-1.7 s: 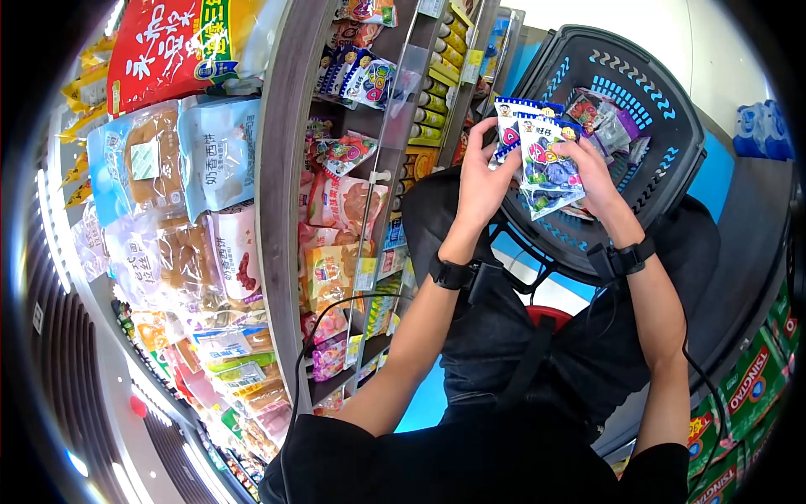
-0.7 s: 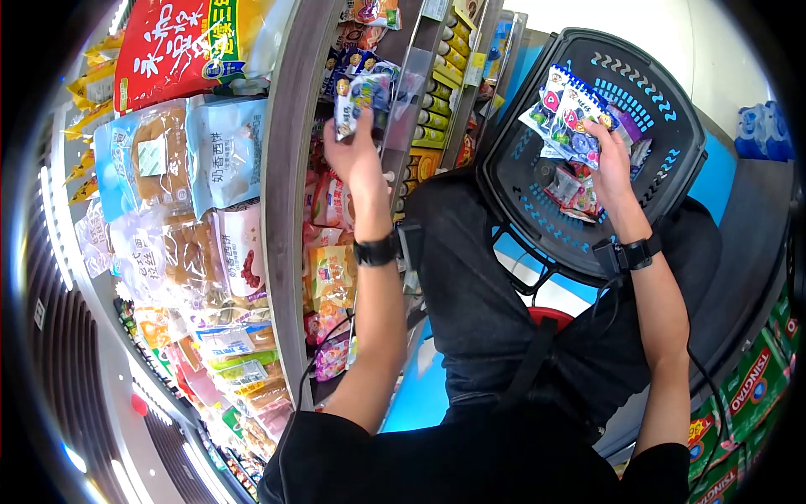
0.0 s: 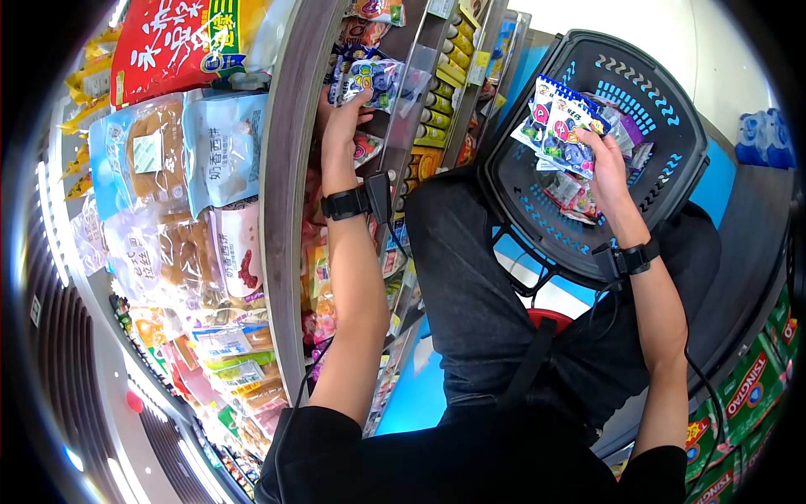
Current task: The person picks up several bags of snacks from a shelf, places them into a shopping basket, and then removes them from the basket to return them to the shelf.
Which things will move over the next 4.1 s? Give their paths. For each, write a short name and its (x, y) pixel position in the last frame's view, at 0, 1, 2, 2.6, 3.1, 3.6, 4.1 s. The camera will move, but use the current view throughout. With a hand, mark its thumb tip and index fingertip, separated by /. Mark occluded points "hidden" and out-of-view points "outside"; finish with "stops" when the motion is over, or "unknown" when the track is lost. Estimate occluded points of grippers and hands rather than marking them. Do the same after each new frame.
bunch of blue and white candy bags: (560, 126) (561, 125) (563, 126) (562, 127) (550, 149) (544, 156) (528, 165)
blue and white candy bag: (369, 83) (376, 78) stops
left hand: (370, 89)/(354, 85) (372, 75)/(369, 75) (361, 60)/(333, 55) (334, 90)/(341, 91) (527, 141)/(527, 129) (533, 172)/(505, 129) (517, 156)/(497, 149)
right hand: (582, 130)/(576, 123) (582, 130)/(575, 122) (584, 129)/(578, 123) (583, 129)/(577, 123) (567, 144)/(557, 139) (559, 146)/(548, 142) (550, 151)/(535, 143)

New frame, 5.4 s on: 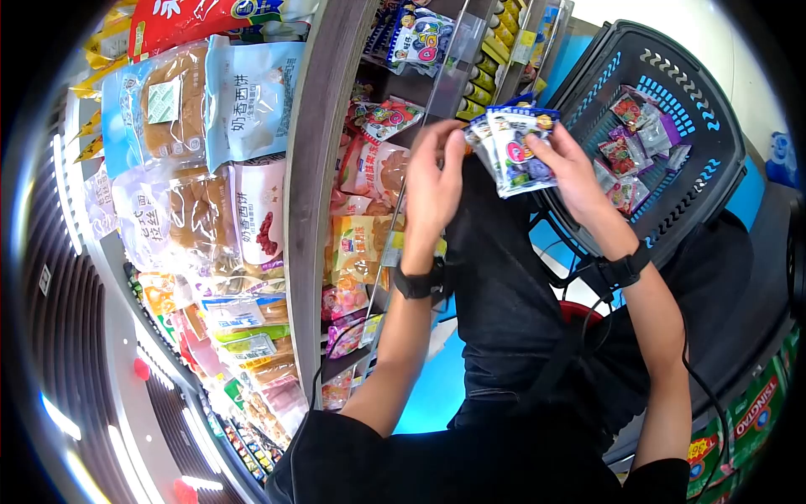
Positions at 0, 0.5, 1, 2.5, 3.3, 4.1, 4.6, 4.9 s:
bunch of blue and white candy bags: (516, 147) (541, 133) (541, 136) (679, 130) (623, 127) (623, 129) (615, 146) (620, 144)
red candy bag: (389, 118) (395, 100) (372, 121) (567, 229) (619, 200) stops
purple and white candy bag: hidden hidden hidden (541, 161) (663, 129) stops
left hand: (461, 135)/(458, 126) (393, 113)/(386, 108) (380, 128)/(367, 104) (539, 200)/(552, 194) (630, 144)/(602, 111) (624, 144)/(605, 131) (603, 156)/(595, 134) (447, 58)/(397, 47)
right hand: (531, 134)/(523, 122) (561, 122)/(552, 111) (558, 126)/(547, 115) (704, 139)/(693, 122) (638, 135)/(645, 116) (635, 135)/(626, 137) (620, 142)/(611, 138) (627, 141)/(617, 140)

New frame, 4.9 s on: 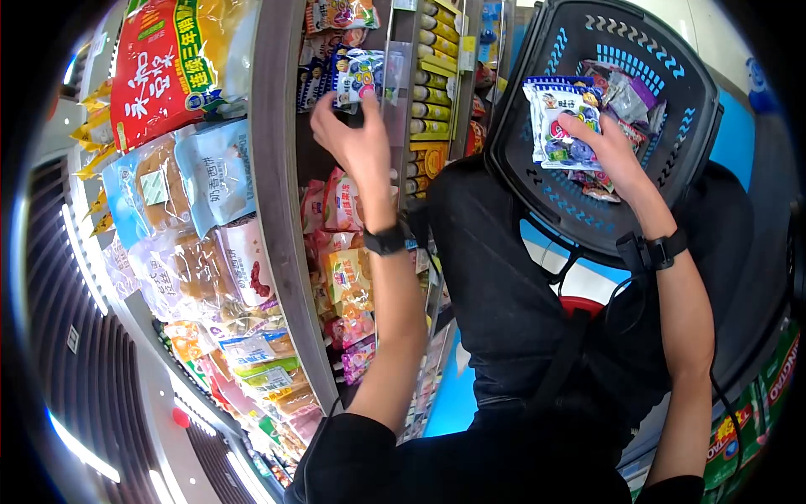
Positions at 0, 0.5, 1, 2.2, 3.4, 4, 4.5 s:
bunch of blue and white candy bags: (563, 123) (545, 142) (546, 143) (545, 149) (537, 154) stops
blue and white candy bag: hidden hidden (336, 75) (335, 87) (315, 95) (337, 91) (325, 89)
left hand: (372, 94)/(329, 97) (374, 73)/(334, 77) (375, 82)/(349, 78) (351, 104)/(341, 97) (304, 102)/(300, 114) (324, 86)/(321, 78) (309, 96)/(305, 93)
right hand: (566, 118)/(563, 120) (544, 140)/(548, 137) (543, 141)/(547, 136) (542, 147)/(546, 144) (533, 152)/(538, 148) stops

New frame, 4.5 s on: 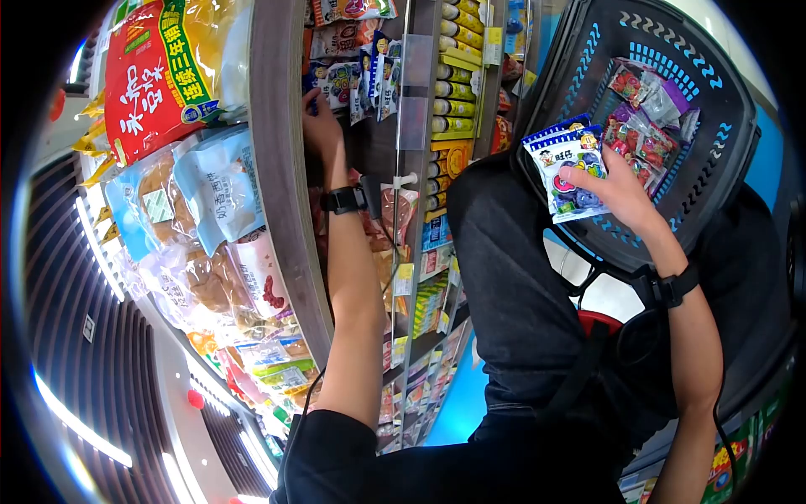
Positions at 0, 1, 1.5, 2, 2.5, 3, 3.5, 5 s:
bunch of blue and white candy bags: (568, 170) (572, 170) (568, 175) (571, 174) (570, 172) (570, 170) (571, 170) (362, 72)
blue and white candy bag: (338, 86) (356, 86) (358, 82) (367, 71) (345, 74) (375, 76) (389, 80) hidden
left hand: (320, 94)/(317, 90) (366, 83)/(359, 75) (350, 98)/(349, 79) (343, 95)/(334, 85) (356, 93)/(331, 72) (355, 70)/(323, 70) (394, 65)/(388, 47) (369, 119)/(374, 114)
right hand: (565, 170)/(569, 160) (568, 169)/(569, 153) (564, 175)/(567, 166) (566, 173)/(568, 165) (566, 171)/(567, 159) (565, 170)/(570, 160) (566, 169)/(572, 159) (343, 73)/(365, 39)

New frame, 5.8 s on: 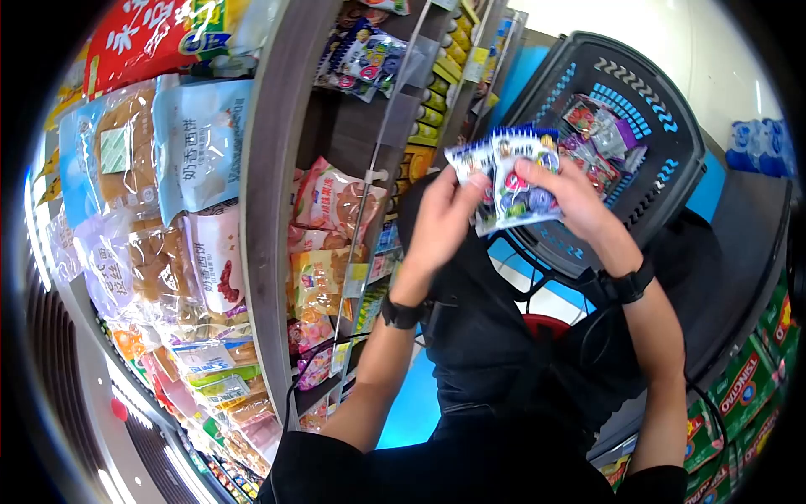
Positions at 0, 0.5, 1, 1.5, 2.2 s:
bunch of blue and white candy bags: (516, 179) (580, 180) (551, 208) (573, 178) (560, 190)
blue and white candy bag: (471, 170) (408, 121) (521, 210) (357, 88) (376, 55)
left hand: (479, 174)/(478, 161) (381, 117)/(381, 108) (515, 197)/(504, 203) (346, 80)/(328, 86) (370, 57)/(349, 47)
right hand: (523, 160)/(508, 164) (577, 172)/(571, 168) (562, 205)/(555, 184) (575, 178)/(584, 148) (560, 191)/(568, 171)

